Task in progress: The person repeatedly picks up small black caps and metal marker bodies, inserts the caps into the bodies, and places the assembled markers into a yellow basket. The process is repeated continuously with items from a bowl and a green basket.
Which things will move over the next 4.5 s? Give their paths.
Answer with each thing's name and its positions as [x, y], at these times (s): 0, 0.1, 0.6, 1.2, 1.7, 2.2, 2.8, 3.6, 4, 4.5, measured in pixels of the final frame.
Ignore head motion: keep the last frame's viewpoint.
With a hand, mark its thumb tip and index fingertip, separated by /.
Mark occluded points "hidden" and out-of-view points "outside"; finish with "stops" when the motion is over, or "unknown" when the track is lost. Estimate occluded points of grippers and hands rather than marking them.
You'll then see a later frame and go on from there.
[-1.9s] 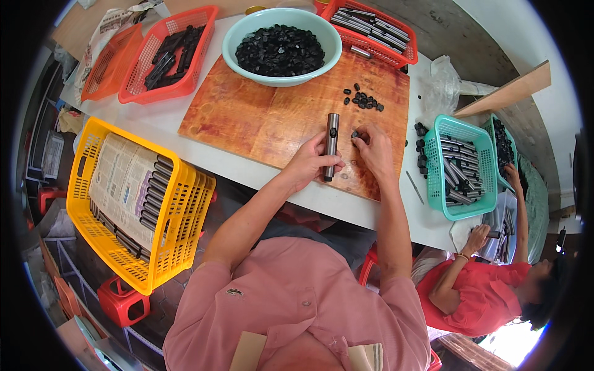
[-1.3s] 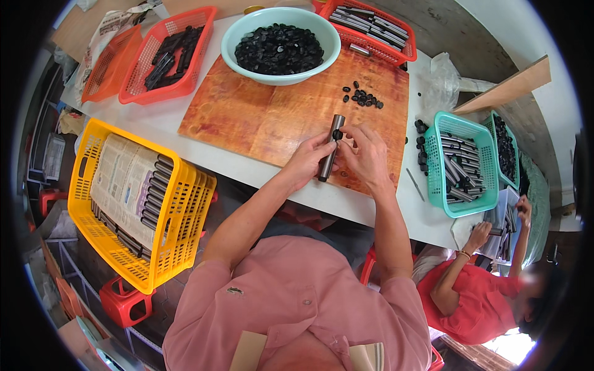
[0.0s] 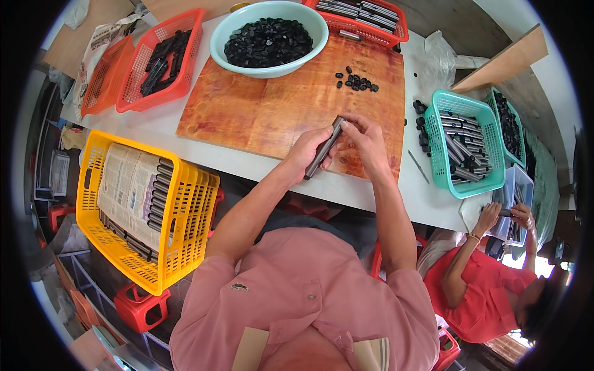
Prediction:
metal marker body: [324, 147] [324, 149] [334, 137] [339, 140] [339, 141] [339, 146] [341, 140] [340, 148] [336, 132] [328, 125]
left hand: [329, 126]/[339, 140] [330, 129]/[339, 142] [340, 144]/[337, 132] [342, 147]/[341, 137] [344, 148]/[341, 136] [344, 152]/[339, 143] [344, 147]/[341, 137] [345, 153]/[341, 143] [340, 138]/[338, 125] [330, 132]/[329, 120]
right hand: [344, 123]/[341, 119] [344, 124]/[340, 120] [355, 131]/[352, 122] [357, 141]/[355, 133] [344, 112]/[349, 114] [345, 112]/[352, 116] [346, 105]/[354, 110] [346, 110]/[352, 115] [373, 99]/[365, 107] [364, 99]/[359, 108]

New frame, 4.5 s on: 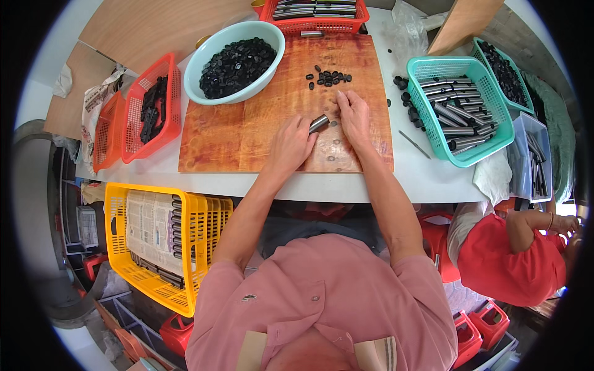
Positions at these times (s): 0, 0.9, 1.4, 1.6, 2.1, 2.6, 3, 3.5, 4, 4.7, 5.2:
metal marker body: [311, 128] [299, 146] [307, 148] [307, 148] [306, 148] [306, 146] [307, 142] [311, 141] [310, 156] [308, 163] [312, 163]
small black oval cap: hidden hidden hidden hidden hidden hidden [312, 129] [330, 127] [321, 141] [322, 143] hidden
left hand: [315, 134]/[310, 123] [294, 121]/[309, 127] [305, 124]/[320, 132] [303, 123]/[320, 131] [304, 128]/[317, 133] [302, 126]/[316, 129] [313, 135]/[316, 128] [317, 138]/[310, 118] [315, 145]/[327, 139] [317, 141]/[326, 141] [317, 145]/[327, 154]
right hand: [339, 93]/[338, 102] [336, 94]/[336, 104] [335, 95]/[338, 106] [336, 96]/[338, 105] [336, 96]/[337, 105] [335, 97]/[337, 105] [320, 127]/[320, 125] [329, 131]/[330, 131] [334, 144]/[329, 135] [327, 147]/[318, 135] [328, 134]/[326, 125]

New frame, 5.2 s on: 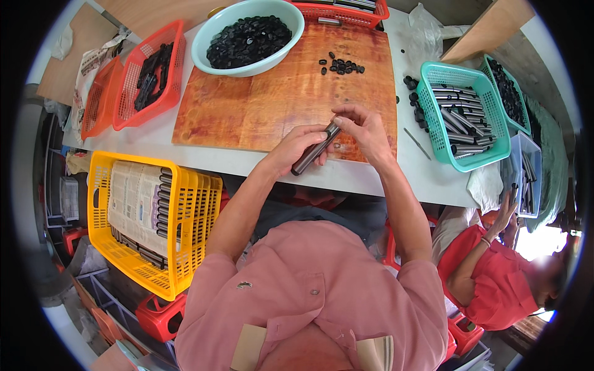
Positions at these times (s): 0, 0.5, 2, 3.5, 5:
metal marker body: [316, 147] [318, 151] [326, 126] [322, 129] [142, 234]
left hand: [324, 130]/[333, 140] [328, 133]/[336, 142] [331, 132]/[329, 121] [331, 134]/[324, 124] [150, 238]/[142, 227]
right hand: [337, 120]/[335, 112] [335, 121]/[334, 111] [338, 107]/[337, 105] [328, 93]/[336, 92] [354, 77]/[354, 82]

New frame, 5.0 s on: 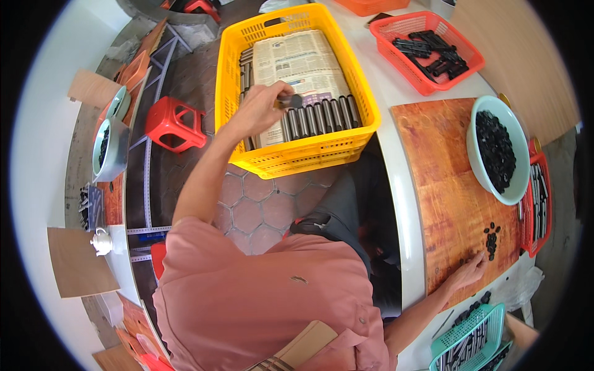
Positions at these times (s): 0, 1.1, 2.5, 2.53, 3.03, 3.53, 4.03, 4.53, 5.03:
metal marker body: hidden hidden hidden hidden [473, 342] [477, 289] [472, 292] [455, 270] [453, 267]
bunch of metal marker bodies: hidden hidden hidden hidden [472, 342] [484, 296] [483, 311] stops
left hand: [283, 113]/[292, 98] [266, 135]/[275, 131] [430, 198]/[433, 201] [433, 198]/[436, 201] [436, 198]/[438, 201] [435, 196]/[439, 199] [435, 202]/[440, 202] [433, 269]/[442, 265] [436, 272]/[443, 268]
right hand: [484, 251]/[479, 251] [473, 246]/[469, 249] [454, 334]/[467, 329] [455, 331]/[467, 329] [470, 345]/[482, 339] [473, 296]/[481, 295] [468, 283]/[476, 284] [471, 268]/[466, 258] [471, 264]/[461, 249]

